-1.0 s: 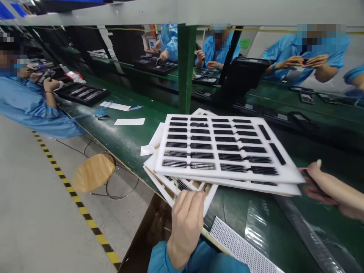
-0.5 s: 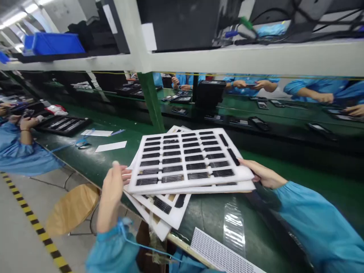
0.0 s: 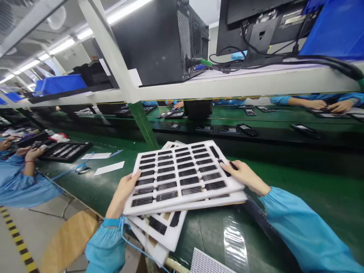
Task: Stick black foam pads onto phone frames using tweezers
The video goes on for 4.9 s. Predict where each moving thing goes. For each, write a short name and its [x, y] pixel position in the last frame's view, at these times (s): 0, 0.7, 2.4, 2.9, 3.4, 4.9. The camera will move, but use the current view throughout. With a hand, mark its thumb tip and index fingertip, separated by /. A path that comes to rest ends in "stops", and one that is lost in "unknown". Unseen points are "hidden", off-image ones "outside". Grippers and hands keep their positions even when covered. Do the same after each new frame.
white foam tray of black pads: [179, 174] [185, 174] [291, 215] [318, 246] [271, 217] hidden
dark tweezers: [233, 165] [236, 158] hidden hidden hidden hidden
left hand: [141, 171]/[143, 176] [139, 168]/[143, 172] [239, 241]/[243, 235] [258, 261]/[264, 258] [130, 169]/[133, 170] [136, 182]/[137, 185]

